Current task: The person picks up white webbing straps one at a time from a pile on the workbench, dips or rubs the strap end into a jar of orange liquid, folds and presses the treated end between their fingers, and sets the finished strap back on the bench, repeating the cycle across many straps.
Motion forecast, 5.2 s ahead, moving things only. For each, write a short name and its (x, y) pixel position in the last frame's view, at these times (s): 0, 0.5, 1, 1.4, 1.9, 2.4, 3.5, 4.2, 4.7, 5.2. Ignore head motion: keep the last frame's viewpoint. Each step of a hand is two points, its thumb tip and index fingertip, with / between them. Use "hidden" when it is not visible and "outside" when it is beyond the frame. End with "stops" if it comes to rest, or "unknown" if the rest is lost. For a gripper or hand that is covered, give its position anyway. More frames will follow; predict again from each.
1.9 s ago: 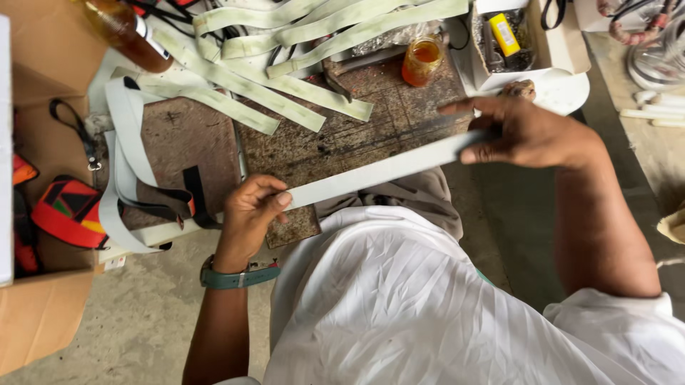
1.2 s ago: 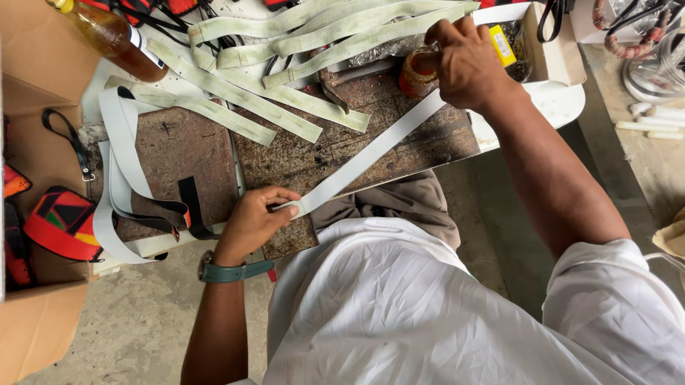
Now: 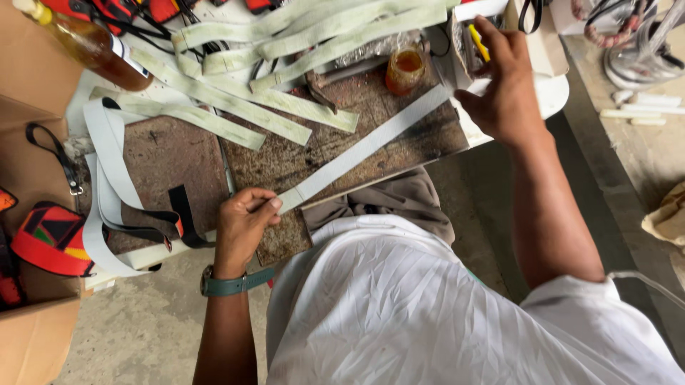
white webbing strap: (366, 145) (352, 154) stops
left hand: (276, 202)/(274, 196) (265, 211)/(260, 202) (264, 216)/(261, 209) (264, 215)/(263, 210) (259, 214)/(259, 210) (263, 214)/(258, 208) (250, 217)/(244, 212) (271, 225)/(257, 214) (272, 223)/(261, 211) (260, 221)/(258, 212)
right hand: (456, 99)/(479, 20) (440, 141)/(432, 90) (386, 205)/(367, 138) (367, 221)/(338, 156) (431, 71)/(406, 60) (448, 81)/(416, 70) (314, 248)/(262, 204) (427, 167)/(405, 110) (469, 129)/(442, 96) (440, 87)/(419, 63)

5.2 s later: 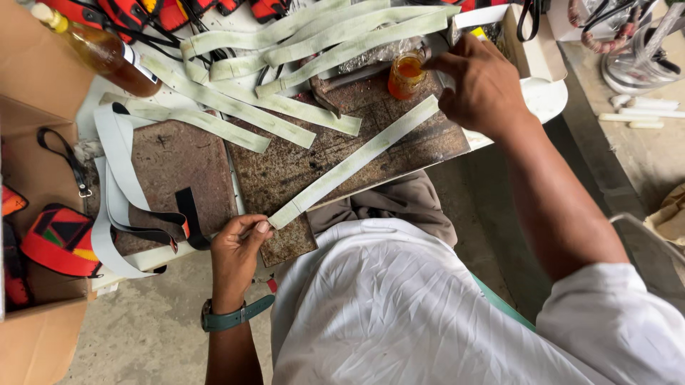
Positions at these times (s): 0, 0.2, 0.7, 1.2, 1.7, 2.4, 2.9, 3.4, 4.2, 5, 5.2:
white webbing strap: (356, 160) (361, 157) (359, 160) (359, 158) (368, 153) (363, 156) (356, 161) (357, 159) (357, 160) (370, 151) (369, 152)
left hand: (267, 225)/(265, 217) (270, 224)/(268, 217) (268, 220)/(264, 214) (268, 217)/(258, 213) (271, 212)/(261, 208) (264, 210)/(265, 208) (267, 213)/(263, 209) (265, 214)/(262, 209) (265, 213)/(262, 208) (267, 210)/(267, 205) (257, 210)/(261, 204)
right hand: (444, 93)/(423, 71) (439, 73)/(406, 66) (468, 122)/(444, 85) (419, 200)/(402, 137) (352, 251)/(312, 197) (394, 189)/(371, 159) (455, 150)/(443, 101) (431, 178)/(402, 118) (420, 86)/(418, 69) (335, 257)/(293, 205) (325, 258)/(277, 212)

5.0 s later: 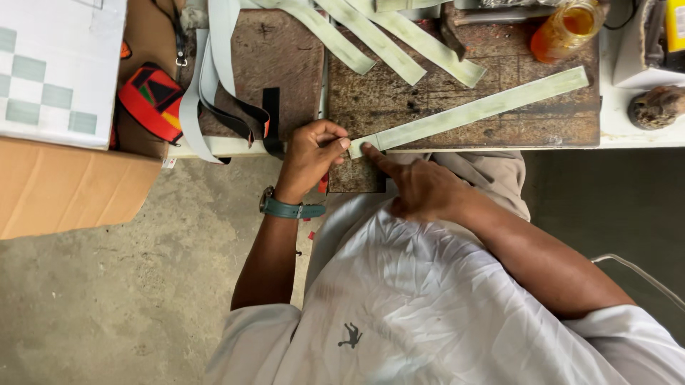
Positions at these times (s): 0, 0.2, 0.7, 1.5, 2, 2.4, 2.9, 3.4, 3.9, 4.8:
white webbing strap: (468, 112) (467, 114) (463, 114) (466, 112) (401, 95) outside outside stops
white webbing strap: (223, 53) (223, 53) (223, 53) (223, 53) (223, 53) (223, 53) (223, 53) (217, 46) outside (483, 155)
small red fabric scrap: (267, 127) (267, 127) (267, 127) (267, 127) hidden hidden hidden (248, 117) (285, 22) (435, 134)
left hand: (347, 138)/(348, 133) (339, 134)/(343, 130) (359, 152)/(350, 143) (362, 148)/(351, 129) (286, 70)/(278, 54) outside outside (223, 30)/(204, 35) outside (461, 157)/(458, 130)
right hand: (400, 209)/(375, 142) (392, 206)/(359, 143) (482, 159)/(460, 103) (519, 163)/(515, 100) (509, 110)/(534, 3) outside outside (578, 52)/outside (486, 63)/outside (484, 150)/(509, 38)

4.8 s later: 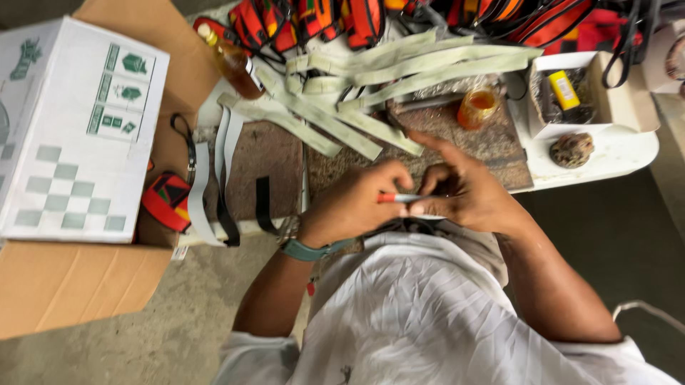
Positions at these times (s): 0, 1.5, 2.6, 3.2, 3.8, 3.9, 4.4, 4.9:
white webbing strap: (420, 209) (432, 193) (446, 192) (421, 199) (378, 233) (370, 236) (441, 170) (436, 159)
small red fabric scrap: (385, 198) hidden (281, 251) hidden hidden hidden hidden hidden
left hand: (404, 212)/(398, 192) (407, 150)/(403, 158) (267, 254)/(264, 259) (290, 234)/(295, 224) (350, 226)/(345, 206) (374, 217)/(372, 208) (364, 197)/(360, 191) (349, 205)/(350, 200)
right hand: (419, 204)/(416, 125) (424, 175)/(446, 109) (452, 182)/(456, 117) (431, 190)/(426, 127) (390, 222)/(381, 152) (397, 226)/(382, 157) (520, 156)/(520, 109) (515, 104)/(478, 101)

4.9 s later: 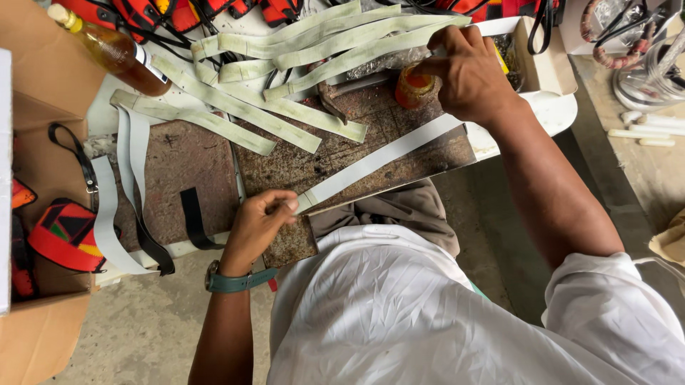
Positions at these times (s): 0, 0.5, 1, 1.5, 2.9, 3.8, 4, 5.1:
white webbing strap: (380, 157) (374, 163) (367, 169) (365, 167) (368, 167) (369, 166) (376, 160) (364, 169)
left hand: (296, 203)/(296, 197) (283, 211)/(281, 206) (278, 216)/(273, 208) (269, 217)/(269, 210) (280, 215)/(270, 205) (272, 218)/(263, 211) (284, 223)/(271, 211) (284, 229)/(257, 209)
right hand: (449, 78)/(413, 77) (472, 99)/(439, 89) (454, 170)/(450, 111) (416, 184)/(400, 147) (397, 221)/(381, 154) (335, 256)/(294, 204) (346, 254)/(305, 200) (345, 243)/(307, 191)

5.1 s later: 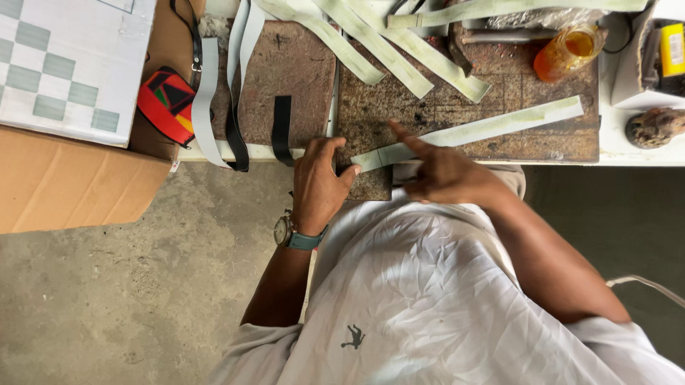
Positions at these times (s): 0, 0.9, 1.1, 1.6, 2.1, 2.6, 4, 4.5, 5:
white webbing strap: (468, 133) (467, 134) (465, 135) (459, 130) (442, 134) (446, 134) (444, 132) (459, 122) (462, 123)
left hand: (358, 168)/(339, 139) (352, 165)/(349, 158) (345, 160)/(346, 155) (350, 160)/(347, 149) (335, 163)/(333, 154) (328, 151)/(331, 148) (324, 154)/(323, 146) (352, 147)/(352, 141) (350, 150)/(353, 146)
right hand: (418, 202)/(397, 137) (485, 169)/(476, 120) (504, 177)/(489, 119) (575, 172)/(576, 94) (576, 143)/(557, 114) (586, 130)/(559, 102) (572, 112)/(616, 45) (623, 77)/(584, 45) (615, 68)/(576, 40)

